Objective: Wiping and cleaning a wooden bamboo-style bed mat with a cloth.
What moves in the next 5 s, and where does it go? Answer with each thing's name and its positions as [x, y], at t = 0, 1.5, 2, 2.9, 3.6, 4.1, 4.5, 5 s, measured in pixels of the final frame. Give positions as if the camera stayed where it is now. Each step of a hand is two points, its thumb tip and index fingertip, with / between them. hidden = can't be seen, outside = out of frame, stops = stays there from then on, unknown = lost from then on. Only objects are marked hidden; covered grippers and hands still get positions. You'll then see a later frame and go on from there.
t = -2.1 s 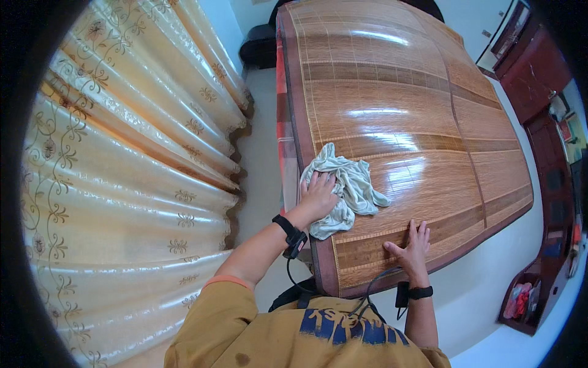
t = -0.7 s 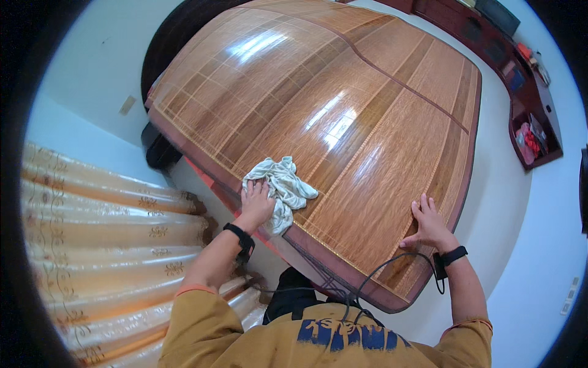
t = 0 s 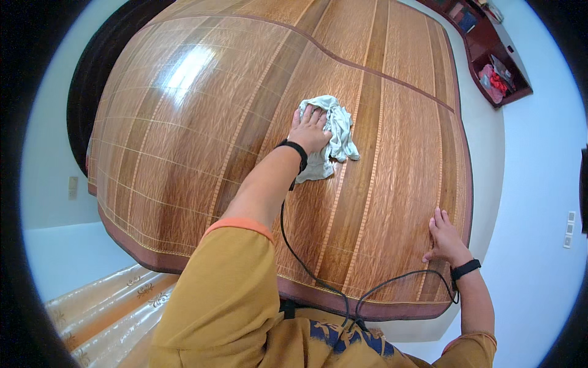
pale green-white cloth: [328, 136] [303, 79] [299, 80] [280, 59] [231, 229] [176, 162] [232, 198] [141, 179]
left hand: [328, 135]/[323, 114] [305, 75]/[300, 58] [297, 92]/[298, 77] [276, 50]/[274, 40] [214, 263]/[217, 240] [172, 160]/[164, 135] [244, 222]/[247, 196] [148, 198]/[136, 182]
right hand: [427, 263]/[434, 220] [380, 240]/[416, 197] [378, 240]/[414, 196] unknown

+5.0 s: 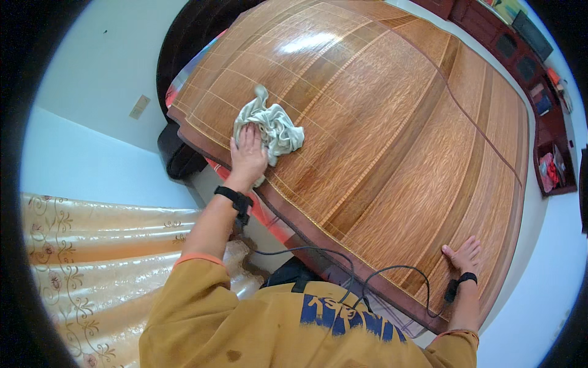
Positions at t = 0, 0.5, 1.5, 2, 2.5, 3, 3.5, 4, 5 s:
pale green-white cloth: [266, 131] [283, 137] [408, 72] [386, 133] [333, 50] [311, 109] [338, 41] [269, 168] [251, 106]
left hand: [265, 152]/[258, 131] [288, 166]/[292, 146] [403, 83]/[407, 85] [376, 133]/[395, 136] [333, 84]/[341, 74] [313, 105]/[327, 97] [333, 59]/[339, 50] [235, 193]/[249, 183] [232, 103]/[231, 91]

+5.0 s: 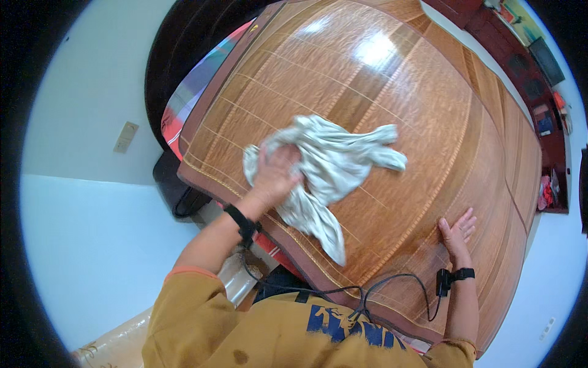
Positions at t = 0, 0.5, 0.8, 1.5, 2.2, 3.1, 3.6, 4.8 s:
pale green-white cloth: [317, 170] [298, 179] [372, 159] [458, 91] [451, 155] [373, 74] [365, 135] [324, 83]
left hand: [286, 163]/[280, 140] [317, 236]/[323, 202] [402, 177]/[401, 146] [475, 127]/[474, 116] [442, 185]/[455, 170] [366, 111]/[368, 88] [372, 151]/[381, 136] [322, 138]/[312, 109]
right hand: [439, 221]/[472, 211] [430, 219]/[466, 211] [423, 221]/[462, 211] [419, 223]/[463, 209] [449, 285]/[467, 271] [443, 229]/[467, 206] [420, 172]/[458, 145] [426, 172]/[461, 143]

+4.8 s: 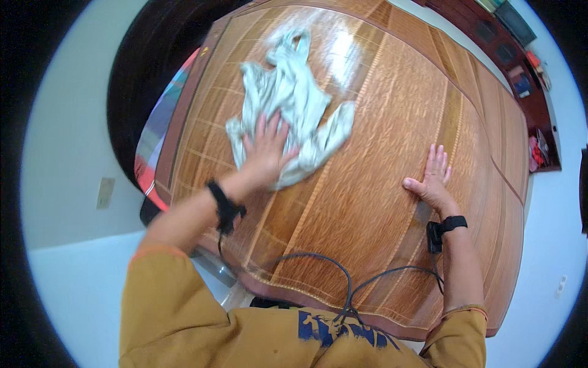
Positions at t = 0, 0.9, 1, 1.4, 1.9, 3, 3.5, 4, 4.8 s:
pale green-white cloth: [287, 112] [276, 110] [281, 116] [311, 81] [314, 45] [296, 36] [244, 89] [209, 140] [219, 81]
left hand: [294, 170]/[280, 140] [300, 122]/[293, 95] [294, 139]/[294, 109] [330, 59]/[331, 41] [318, 58]/[322, 39] [295, 24]/[295, 12] [225, 120]/[220, 94] [218, 112]/[228, 107] [210, 105]/[214, 103]
right hand: [402, 183]/[436, 145] [369, 144]/[415, 107] [359, 138]/[407, 105] [354, 151]/[401, 111] [351, 145]/[399, 110] [361, 158]/[408, 119] [364, 152]/[409, 112] [364, 154]/[410, 115] unknown

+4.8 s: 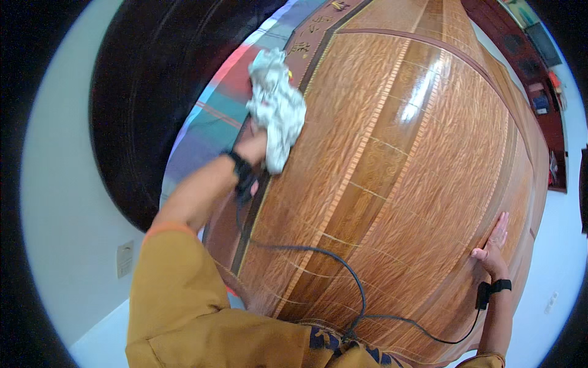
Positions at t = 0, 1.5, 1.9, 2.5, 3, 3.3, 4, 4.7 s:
pale green-white cloth: [277, 106] [246, 164] [235, 254] [252, 228] [360, 237] [367, 230] [396, 90] [319, 74]
left hand: [274, 148]/[276, 142] [242, 168]/[251, 174] [233, 252]/[237, 247] [231, 281]/[227, 250] [284, 232]/[289, 206] [371, 273]/[386, 249] [410, 109]/[417, 80] [347, 70]/[338, 52]

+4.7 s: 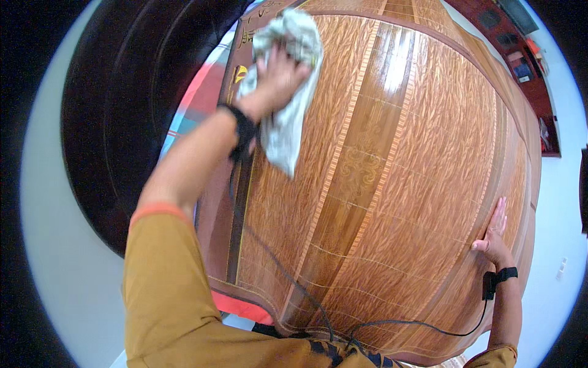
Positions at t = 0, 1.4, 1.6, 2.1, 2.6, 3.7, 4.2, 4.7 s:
pale green-white cloth: [283, 81] [377, 81] [375, 83] [284, 278] [240, 257] [350, 72] [245, 118] [228, 265]
left hand: [310, 72]/[299, 54] [425, 68]/[413, 32] [415, 88]/[417, 55] [296, 303]/[290, 292] [241, 252]/[233, 244] [378, 60]/[373, 51] [247, 115]/[245, 116] [235, 254]/[232, 244]

